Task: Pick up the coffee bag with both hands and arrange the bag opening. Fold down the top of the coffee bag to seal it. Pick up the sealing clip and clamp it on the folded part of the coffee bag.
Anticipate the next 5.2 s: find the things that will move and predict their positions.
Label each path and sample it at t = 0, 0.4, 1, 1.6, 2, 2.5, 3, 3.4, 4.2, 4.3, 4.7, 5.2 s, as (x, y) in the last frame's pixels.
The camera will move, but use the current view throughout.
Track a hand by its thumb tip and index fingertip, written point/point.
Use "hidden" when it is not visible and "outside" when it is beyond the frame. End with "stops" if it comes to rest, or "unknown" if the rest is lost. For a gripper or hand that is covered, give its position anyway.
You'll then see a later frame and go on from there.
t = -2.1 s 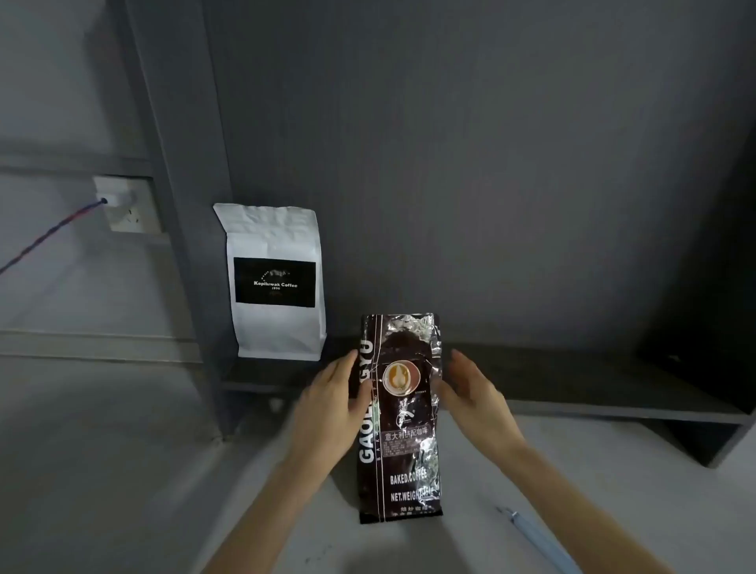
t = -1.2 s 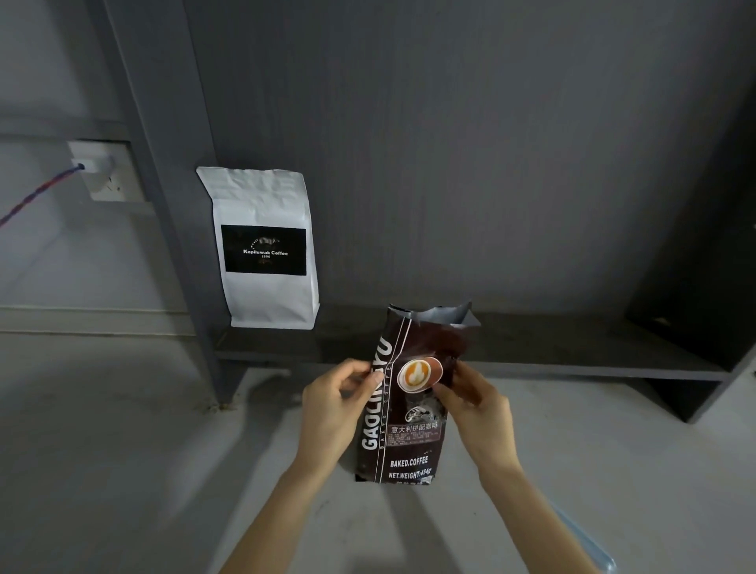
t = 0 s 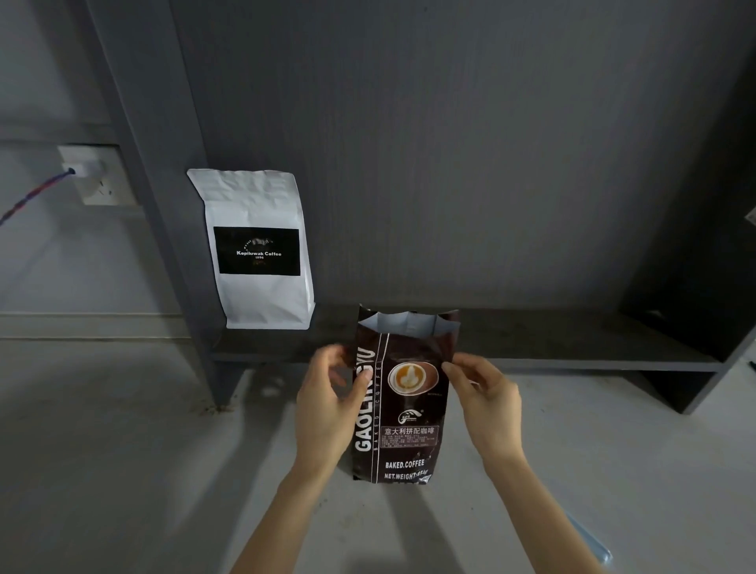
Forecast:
dark brown coffee bag: (402, 398) (405, 408) (397, 407) (405, 402) (403, 417) (395, 430) (398, 430) (398, 429) (405, 431) (404, 430) (399, 432) (400, 423)
light blue sealing clip: (588, 541) (588, 541) (588, 541) (588, 541) (588, 541) (588, 541) (588, 541) (588, 541) (588, 541) (548, 491) (536, 487) (515, 435)
left hand: (372, 364)/(346, 343) (459, 336)/(448, 289) (446, 320)/(428, 316) (380, 363)/(352, 313) (364, 378)/(369, 366) (348, 399)/(368, 381) (371, 390)/(375, 365) (371, 390)/(374, 386) (376, 387)/(388, 400) (376, 387)/(387, 402) (373, 389)/(382, 408) (374, 387)/(368, 353)
right hand: (446, 364)/(448, 360) (446, 365)/(443, 361) (435, 375)/(437, 373) (448, 372)/(443, 364) (450, 377)/(440, 366) (443, 385)/(424, 390) (433, 393)/(434, 367) (434, 389)/(439, 391) (537, 493)/(536, 464) (539, 506)/(539, 472) (542, 503)/(529, 479) (493, 434)/(492, 413)

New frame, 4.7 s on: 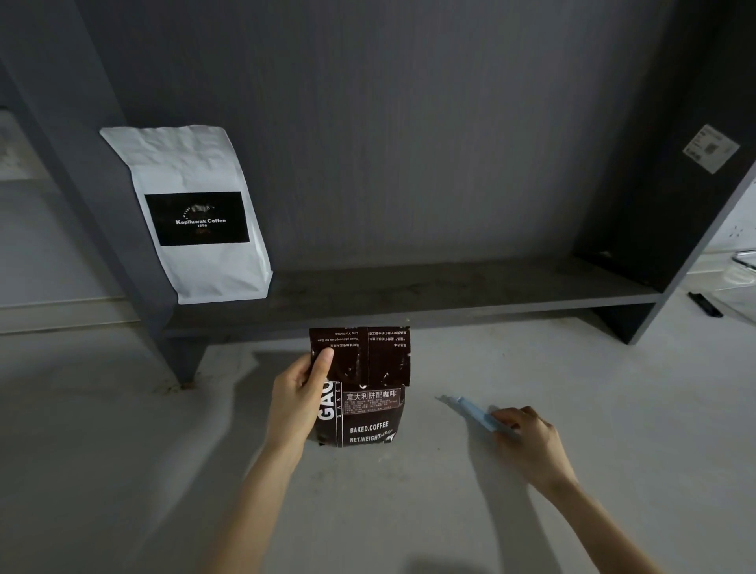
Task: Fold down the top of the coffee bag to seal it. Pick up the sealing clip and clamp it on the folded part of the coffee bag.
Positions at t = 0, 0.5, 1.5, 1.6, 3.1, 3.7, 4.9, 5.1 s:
light blue sealing clip: (482, 417) (439, 361) (337, 368) (335, 371) (353, 370) (318, 336) (290, 351) (288, 350)
left hand: (331, 348)/(342, 365) (332, 346)/(321, 311) (338, 343)/(344, 338) (338, 342)/(343, 337) (331, 348)/(334, 334) (329, 355)/(327, 338) (329, 364)/(327, 349) (328, 363)/(327, 345)
right hand: (501, 436)/(490, 417) (451, 378)/(449, 358) (382, 373)/(377, 344) (379, 380)/(373, 348) (452, 372)/(446, 366) (418, 335)/(414, 331) (397, 342)/(395, 330) (397, 342)/(396, 331)

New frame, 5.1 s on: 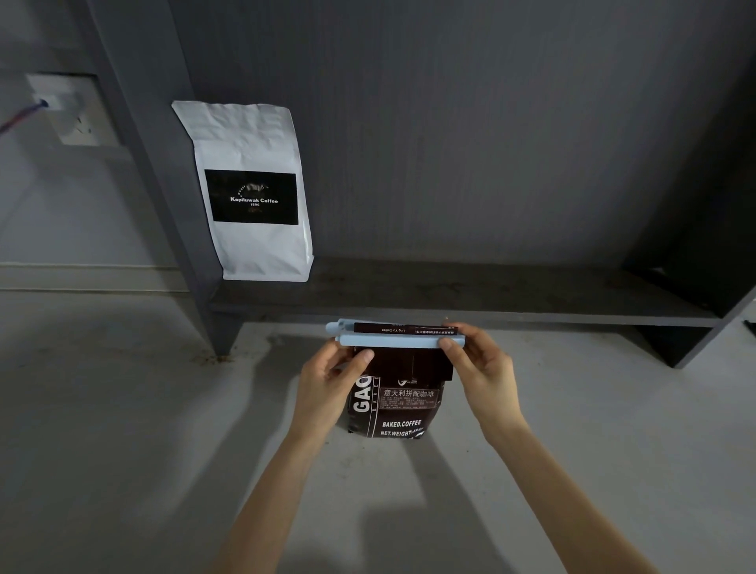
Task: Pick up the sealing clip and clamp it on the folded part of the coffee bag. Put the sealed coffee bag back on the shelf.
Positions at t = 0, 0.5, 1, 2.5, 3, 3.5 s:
dark brown coffee bag: (397, 382) (397, 383) (399, 384) (397, 343) (381, 229) (356, 224)
light blue sealing clip: (398, 337) (398, 339) (399, 341) (391, 282) (374, 162) (351, 165)
left hand: (371, 353)/(372, 335) (364, 342)/(359, 317) (364, 341)/(360, 333) (381, 388)/(363, 358) (367, 273)/(334, 240) (344, 261)/(316, 243)
right hand: (443, 339)/(444, 328) (444, 340)/(444, 331) (445, 342)/(444, 334) (419, 382)/(427, 343) (402, 263)/(413, 227) (374, 252)/(387, 226)

